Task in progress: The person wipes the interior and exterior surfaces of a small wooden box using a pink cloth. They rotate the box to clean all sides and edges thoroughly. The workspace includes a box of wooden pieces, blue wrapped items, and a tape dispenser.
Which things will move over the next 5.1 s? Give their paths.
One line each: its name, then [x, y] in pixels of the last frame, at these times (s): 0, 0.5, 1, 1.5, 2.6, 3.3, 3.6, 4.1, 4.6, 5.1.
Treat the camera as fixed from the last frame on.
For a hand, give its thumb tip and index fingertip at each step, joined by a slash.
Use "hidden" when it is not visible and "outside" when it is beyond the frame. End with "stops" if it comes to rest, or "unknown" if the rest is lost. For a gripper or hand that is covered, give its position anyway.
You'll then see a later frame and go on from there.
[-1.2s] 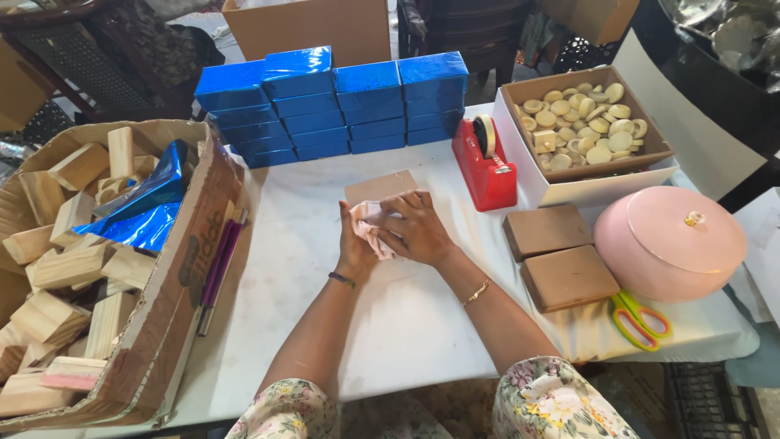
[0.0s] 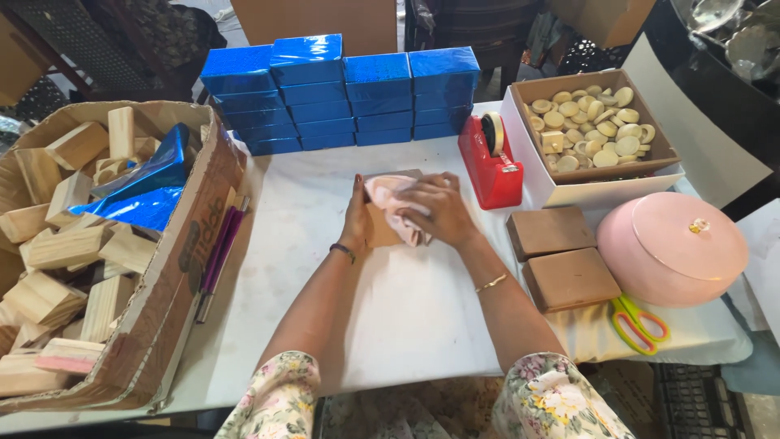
small wooden box: [396, 209] [401, 201] [405, 198] [404, 199] [406, 199] [410, 193] [409, 198] [438, 203] [441, 204] [403, 197]
pink cloth: [397, 205] [397, 207] [399, 205] [397, 207] [399, 204] [413, 166] [402, 178] [449, 172] [455, 182] [421, 205]
left hand: [356, 176]/[390, 181] [359, 179]/[401, 181] [365, 178]/[404, 174] [364, 176]/[406, 174] [367, 177]/[409, 181] [398, 189]/[419, 198] [401, 209]/[410, 210] [448, 240]/[428, 227] [449, 239]/[431, 223] [404, 180]/[384, 159]
right hand: [398, 214]/[397, 197] [398, 215]/[394, 197] [400, 216]/[397, 202] [395, 218]/[394, 202] [409, 205]/[407, 191] [421, 181]/[418, 159] [414, 192]/[406, 164] [453, 170]/[444, 165] [457, 167]/[458, 174] [433, 175]/[427, 191]

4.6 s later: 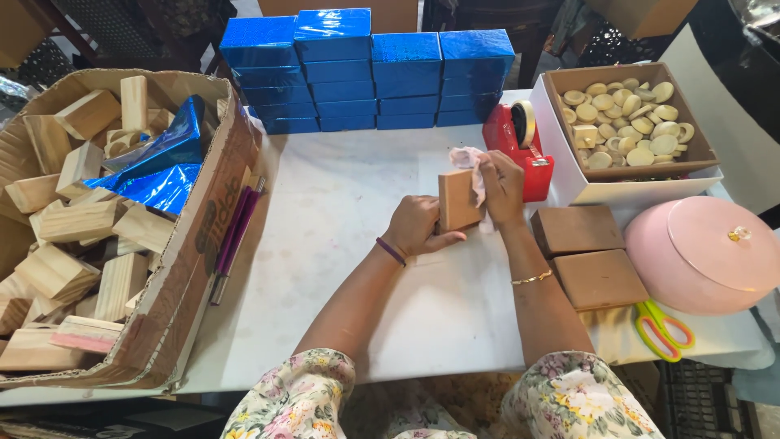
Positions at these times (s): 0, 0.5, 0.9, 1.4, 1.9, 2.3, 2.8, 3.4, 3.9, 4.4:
small wooden box: [459, 199] [419, 189] [481, 217] [422, 196] [435, 204] [439, 208] [431, 206] [435, 211] [425, 202] [424, 203]
pink cloth: [475, 177] [438, 199] [498, 159] [415, 192] [432, 184] [431, 198] [425, 197] [425, 197] [410, 201] [409, 199]
left hand: [466, 236]/[447, 218] [421, 172]/[401, 149] [491, 267]/[470, 168] [405, 164]/[413, 167] [419, 172]/[426, 183] [418, 171]/[425, 184] [411, 174]/[418, 178] [410, 174]/[415, 196] [406, 170]/[411, 187] [408, 169]/[413, 187]
right hand: [479, 161]/[479, 168] [453, 168]/[446, 185] [491, 155]/[510, 153] [428, 193]/[425, 178] [440, 180]/[441, 173] [433, 192]/[428, 178] [423, 200]/[422, 183] [428, 189]/[426, 181] [414, 201]/[411, 191] [421, 203]/[414, 191]

